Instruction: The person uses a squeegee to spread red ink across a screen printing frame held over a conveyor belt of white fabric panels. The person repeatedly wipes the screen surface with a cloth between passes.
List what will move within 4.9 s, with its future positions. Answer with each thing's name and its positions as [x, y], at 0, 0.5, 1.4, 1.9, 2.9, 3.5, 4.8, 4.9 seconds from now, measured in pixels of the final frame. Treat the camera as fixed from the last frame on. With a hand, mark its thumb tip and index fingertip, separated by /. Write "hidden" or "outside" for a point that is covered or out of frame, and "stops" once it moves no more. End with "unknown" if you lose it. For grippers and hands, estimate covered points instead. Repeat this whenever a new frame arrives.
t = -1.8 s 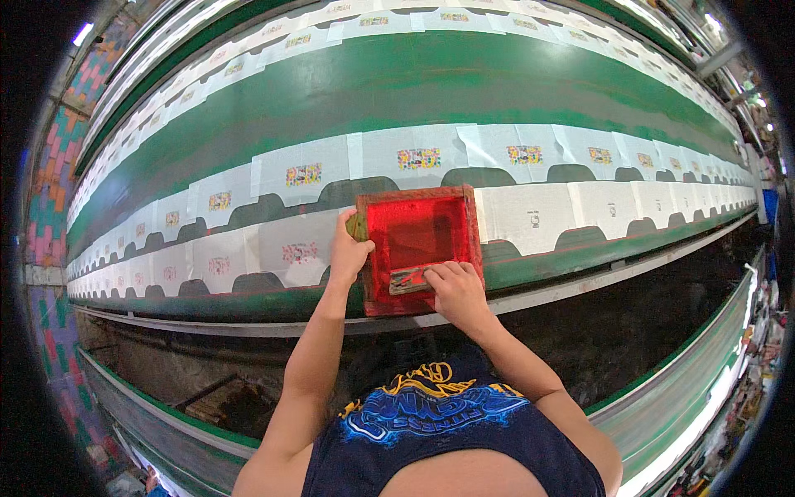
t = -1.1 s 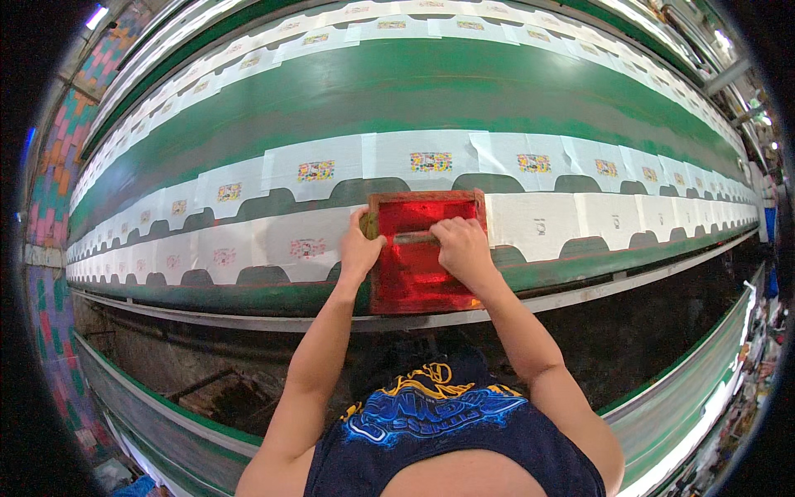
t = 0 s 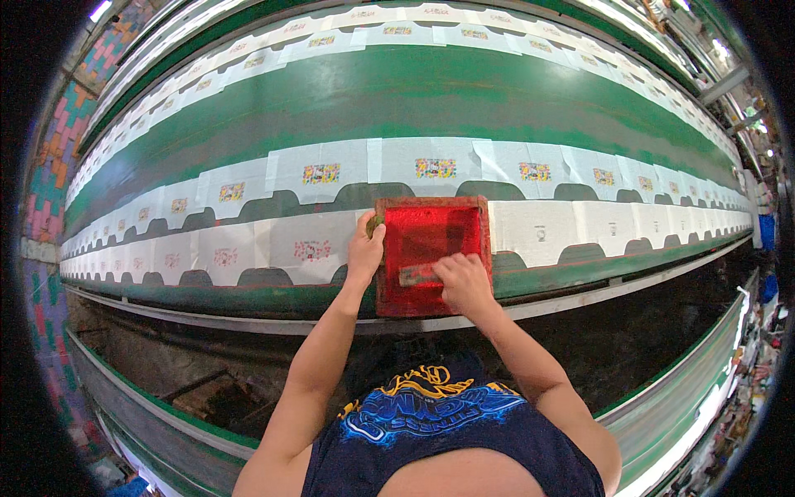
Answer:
red screen printing frame: [434, 256] [432, 256] [531, 247] [531, 247] [532, 248] [533, 247] [597, 245] [596, 244]
ink-stained wooden squeegee: [427, 273] [430, 237] [537, 269] [542, 271] [542, 256] [544, 266] [615, 263] [615, 262]
left hand: [382, 226]/[373, 212] [386, 230]/[372, 212] [493, 235]/[477, 204] [494, 236]/[479, 205] [496, 236]/[483, 206] [496, 236]/[482, 206] [573, 235]/[563, 209] [573, 235]/[563, 209]
right hand: [445, 279]/[439, 272] [452, 246]/[445, 238] [553, 277]/[548, 266] [555, 280]/[552, 269] [558, 260]/[553, 255] [556, 274]/[555, 265] [622, 270]/[621, 262] [622, 270]/[621, 262]

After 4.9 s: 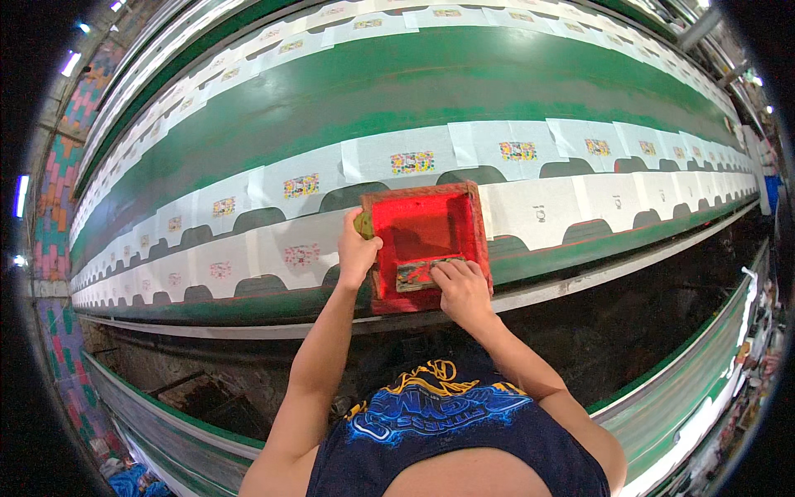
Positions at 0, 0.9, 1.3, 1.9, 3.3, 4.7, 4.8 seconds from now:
red screen printing frame: [426, 246] [429, 244] [429, 243] [472, 226] [532, 226] [586, 211] [597, 210]
ink-stained wooden squeegee: [425, 275] [427, 268] [422, 233] [477, 256] [539, 195] [598, 233] [610, 229]
left hand: [377, 240]/[361, 211] [382, 234]/[363, 204] [384, 234]/[365, 204] [424, 221]/[406, 189] [492, 214]/[475, 185] [555, 202]/[539, 171] [569, 201]/[554, 172]
right hand: [442, 284]/[438, 274] [447, 268]/[438, 260] [443, 242]/[436, 233] [496, 265]/[491, 253] [553, 204]/[551, 199] [609, 241]/[607, 230] [621, 238]/[618, 228]

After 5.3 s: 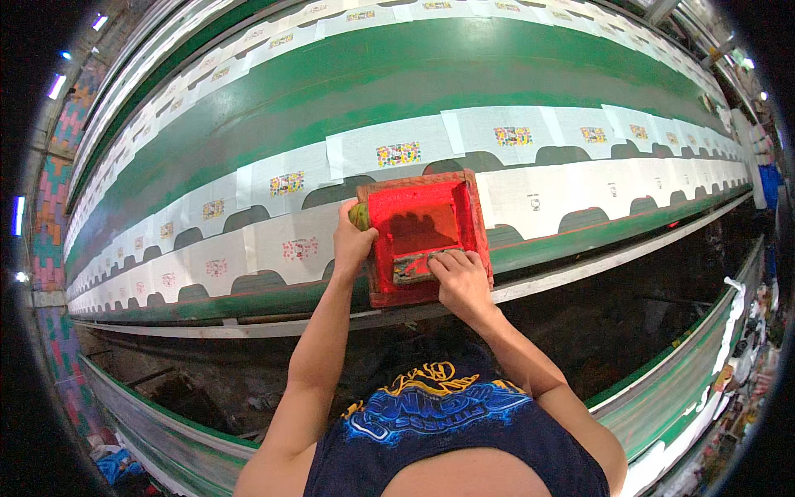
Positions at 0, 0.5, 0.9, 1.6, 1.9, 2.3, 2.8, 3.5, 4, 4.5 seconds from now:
red screen printing frame: [424, 239] [426, 238] [427, 238] [342, 249] [402, 239] [424, 238] [426, 238] [426, 239] [427, 240] [440, 231]
ink-stained wooden squeegee: [422, 267] [424, 266] [425, 267] [345, 282] [403, 270] [425, 269] [427, 268] [418, 225] [418, 212] [443, 256]
left hand: [373, 230]/[356, 202] [376, 229]/[357, 202] [379, 230]/[359, 202] [291, 254]/[271, 223] [346, 235]/[328, 204] [375, 230]/[358, 202] [376, 230]/[358, 202] [379, 230]/[360, 201] [382, 228]/[363, 200] [391, 224]/[371, 194]
right hand: [442, 275]/[436, 264] [444, 276]/[437, 264] [444, 277]/[438, 265] [360, 292]/[356, 279] [417, 284]/[411, 270] [441, 282]/[435, 267] [444, 281]/[438, 269] [438, 231]/[432, 223] [438, 222]/[432, 215] [465, 268]/[457, 254]

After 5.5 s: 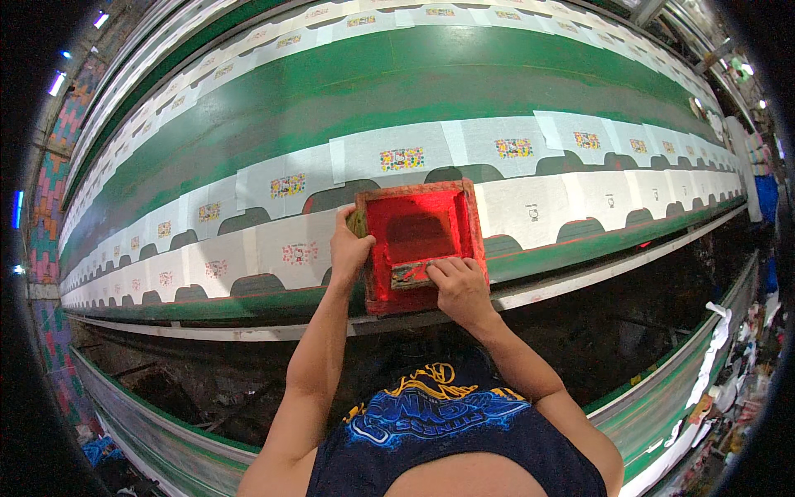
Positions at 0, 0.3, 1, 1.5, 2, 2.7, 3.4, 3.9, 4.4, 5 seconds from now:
red screen printing frame: [421, 246] [423, 246] [424, 246] [423, 246] [456, 233] [524, 228] [527, 228] [526, 229] [527, 228] [598, 214]
ink-stained wooden squeegee: [420, 273] [422, 273] [422, 251] [421, 237] [463, 257] [540, 250] [534, 201] [533, 215] [541, 251] [611, 232]
left hand: [371, 235]/[354, 207] [374, 236]/[355, 207] [377, 236]/[358, 208] [377, 236]/[358, 206] [406, 225]/[387, 192] [483, 219]/[465, 189] [487, 218]/[468, 189] [486, 218]/[468, 187] [486, 217]/[469, 187] [570, 205]/[555, 176]
right hand: [439, 280]/[434, 271] [440, 282]/[435, 272] [442, 256]/[436, 251] [442, 243]/[436, 237] [483, 265]/[478, 257] [557, 255]/[550, 246] [548, 207]/[545, 203] [553, 215]/[546, 211] [559, 256]/[552, 246] [622, 236]/[617, 229]

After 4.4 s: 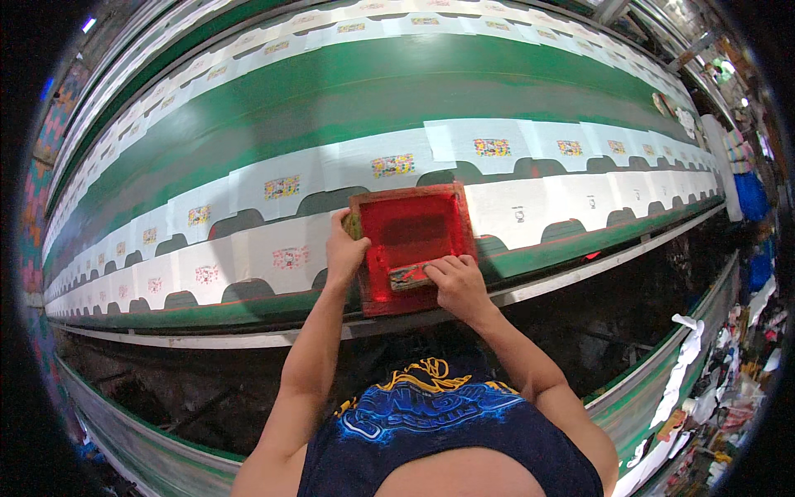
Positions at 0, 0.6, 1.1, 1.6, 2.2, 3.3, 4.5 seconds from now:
red screen printing frame: [412, 248] [506, 229] [509, 231] [512, 232] [510, 231] [536, 219] [581, 217]
ink-stained wooden squeegee: [417, 275] [516, 250] [525, 251] [526, 253] [518, 226] [551, 241] [597, 234]
left hand: [365, 239]/[347, 210] [464, 221]/[445, 191] [469, 222]/[451, 195] [472, 222]/[452, 194] [471, 222]/[453, 193] [501, 212]/[484, 182] [554, 210]/[541, 184]
right hand: [440, 279]/[430, 269] [533, 254]/[526, 246] [540, 255]/[534, 247] [542, 258]/[535, 250] [535, 229]/[531, 225] [566, 246]/[561, 238] [607, 238]/[603, 231]

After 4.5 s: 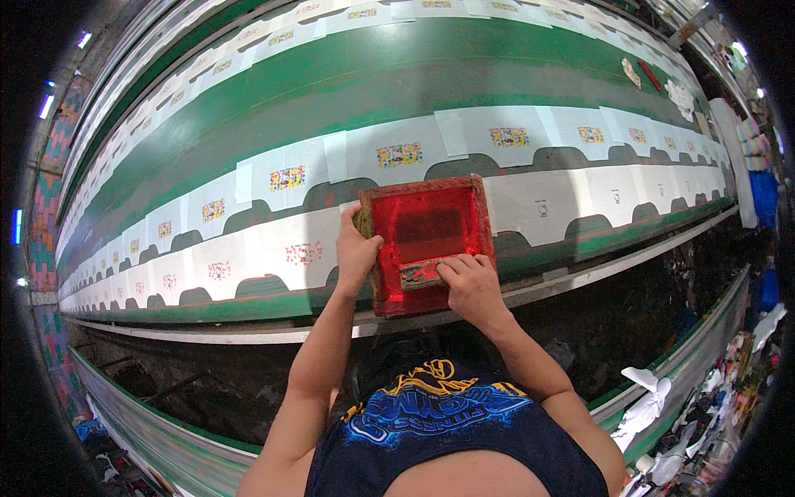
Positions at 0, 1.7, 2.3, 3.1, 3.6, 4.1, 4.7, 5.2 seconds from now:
red screen printing frame: [427, 245] [432, 249] [430, 245] [430, 245] [430, 245] [432, 243] [522, 225] [535, 224]
ink-stained wooden squeegee: [430, 273] [427, 219] [432, 221] [420, 212] [427, 259] [430, 274] [527, 250] [546, 248]
left hand: [377, 238]/[359, 208] [370, 217]/[361, 207] [372, 215]/[361, 204] unknown
right hand: [450, 279]/[442, 269] [448, 223]/[440, 216] [456, 225]/[448, 216] [442, 217]/[433, 209] [450, 261]/[443, 254] [452, 281]/[443, 271] [545, 258]/[541, 248] [563, 254]/[558, 245]

